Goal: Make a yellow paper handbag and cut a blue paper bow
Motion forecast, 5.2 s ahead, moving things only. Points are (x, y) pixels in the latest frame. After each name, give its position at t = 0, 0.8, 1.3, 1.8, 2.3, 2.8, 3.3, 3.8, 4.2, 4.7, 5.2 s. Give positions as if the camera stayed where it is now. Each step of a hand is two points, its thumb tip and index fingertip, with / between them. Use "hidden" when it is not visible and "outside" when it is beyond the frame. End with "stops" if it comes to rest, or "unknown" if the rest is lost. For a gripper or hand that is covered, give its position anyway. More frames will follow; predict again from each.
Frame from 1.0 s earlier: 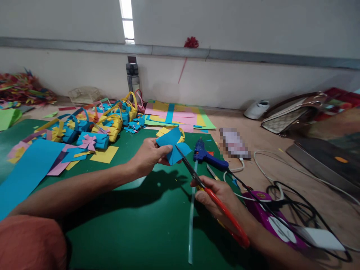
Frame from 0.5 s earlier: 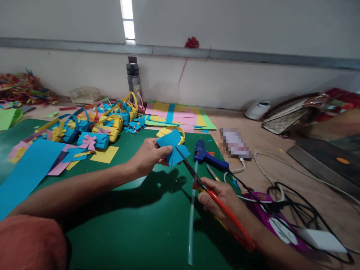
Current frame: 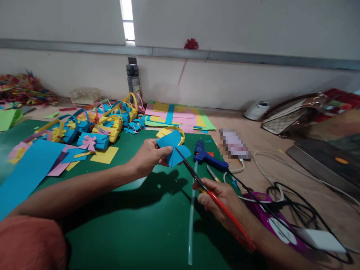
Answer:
blue paper bow cutout: (174, 148) (175, 145) (170, 139) (173, 143) stops
left hand: (176, 148)/(175, 151) (176, 146)/(175, 148) (172, 138)/(171, 144) (174, 144)/(172, 146) (174, 146)/(173, 147) stops
right hand: (193, 192)/(195, 195) (202, 200)/(190, 187) (207, 201)/(190, 189) (197, 195)/(188, 188) (194, 192)/(187, 188) (193, 190)/(190, 190) (191, 189)/(190, 190) (192, 189)/(190, 190) (191, 190)/(191, 191) (192, 190)/(191, 192) (192, 199)/(192, 193)

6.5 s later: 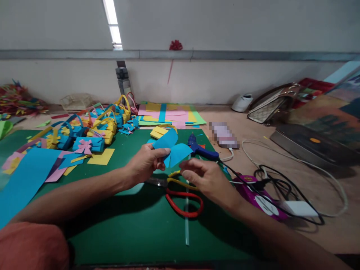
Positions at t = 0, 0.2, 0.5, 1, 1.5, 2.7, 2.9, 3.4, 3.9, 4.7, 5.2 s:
blue paper bow cutout: (172, 149) (175, 155) (176, 157) (176, 160) (177, 161) (181, 167) (180, 167) (181, 168) (180, 168) (179, 173) (178, 171)
left hand: (174, 151)/(165, 155) (177, 155)/(169, 160) (178, 158)/(171, 163) (179, 160)/(173, 162) (180, 161)/(174, 164) (184, 166)/(175, 169) (184, 167)/(175, 169) (185, 168)/(177, 169) (183, 169)/(178, 168) (183, 175)/(173, 166) (182, 172)/(174, 163)
right hand: (178, 172)/(177, 173) (181, 167)/(179, 171) (182, 169)/(177, 169) (182, 168)/(179, 171) (182, 171)/(177, 170) (187, 168)/(185, 170) (188, 168)/(186, 171) (189, 168)/(187, 172) (195, 169)/(185, 171) (192, 170)/(185, 170) (201, 167)/(192, 168)

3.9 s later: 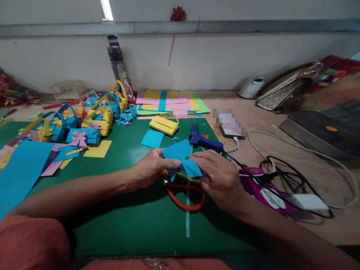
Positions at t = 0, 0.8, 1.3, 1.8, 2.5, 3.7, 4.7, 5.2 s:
blue paper bow cutout: (182, 161) (181, 166) (180, 164) (182, 165) (182, 165) (176, 152) (184, 159) (177, 146)
left hand: (186, 164)/(179, 161) (185, 169)/(174, 159) (184, 165)/(175, 155) (185, 168)/(176, 157) (188, 164)/(177, 158) (178, 145)/(174, 149) (180, 161)/(180, 148) (174, 150)/(173, 150)
right hand: (199, 163)/(187, 165) (196, 164)/(187, 164) (206, 160)/(195, 162) (191, 164)/(186, 165) (194, 163)/(190, 168) (199, 154)/(194, 153) (197, 157)/(193, 159) (193, 157)/(193, 149)

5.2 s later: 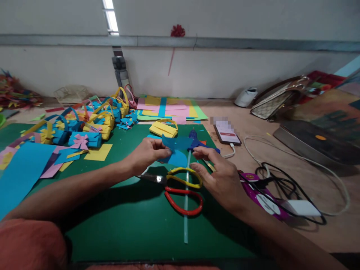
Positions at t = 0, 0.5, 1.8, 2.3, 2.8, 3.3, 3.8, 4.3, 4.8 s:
scissors with red and yellow handles: (172, 186) (170, 184) (212, 167) (205, 174) stops
blue paper bow cutout: (176, 151) (165, 136) (161, 124) (163, 131) (165, 135) stops
left hand: (173, 154)/(172, 154) (166, 138)/(165, 140) (160, 128)/(150, 129) (162, 135)/(156, 134) (166, 138)/(162, 139) (166, 140)/(163, 140) (165, 138)/(163, 137) stops
right hand: (191, 162)/(191, 154) (183, 192)/(173, 177) (212, 174)/(196, 157) (193, 178)/(189, 172) (195, 179)/(189, 175) (195, 180)/(189, 176) (194, 178)/(189, 175) (192, 176)/(189, 175) (189, 177)/(192, 178)

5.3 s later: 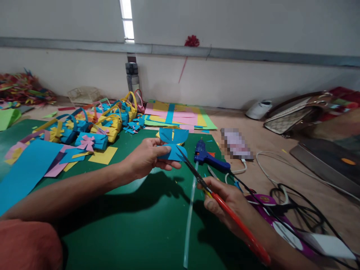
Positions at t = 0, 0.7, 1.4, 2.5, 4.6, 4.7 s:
blue paper bow cutout: (173, 145) (174, 145) (176, 148) (177, 150) (162, 131) (162, 131)
left hand: (173, 148)/(171, 147) (173, 148)/(171, 148) (175, 151)/(176, 151) (177, 153)/(176, 152) (164, 138)/(160, 140) (166, 139)/(162, 140)

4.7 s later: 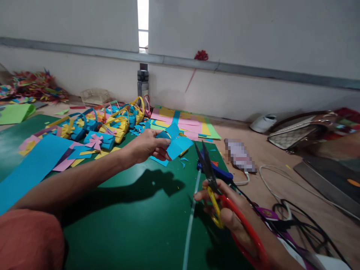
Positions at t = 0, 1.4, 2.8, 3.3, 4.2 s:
blue paper bow cutout: (170, 137) (178, 150) (180, 151) stops
left hand: (173, 145)/(169, 145) (178, 151)/(175, 153) (181, 151)/(177, 152) (181, 151)/(179, 153) (182, 153)/(180, 154)

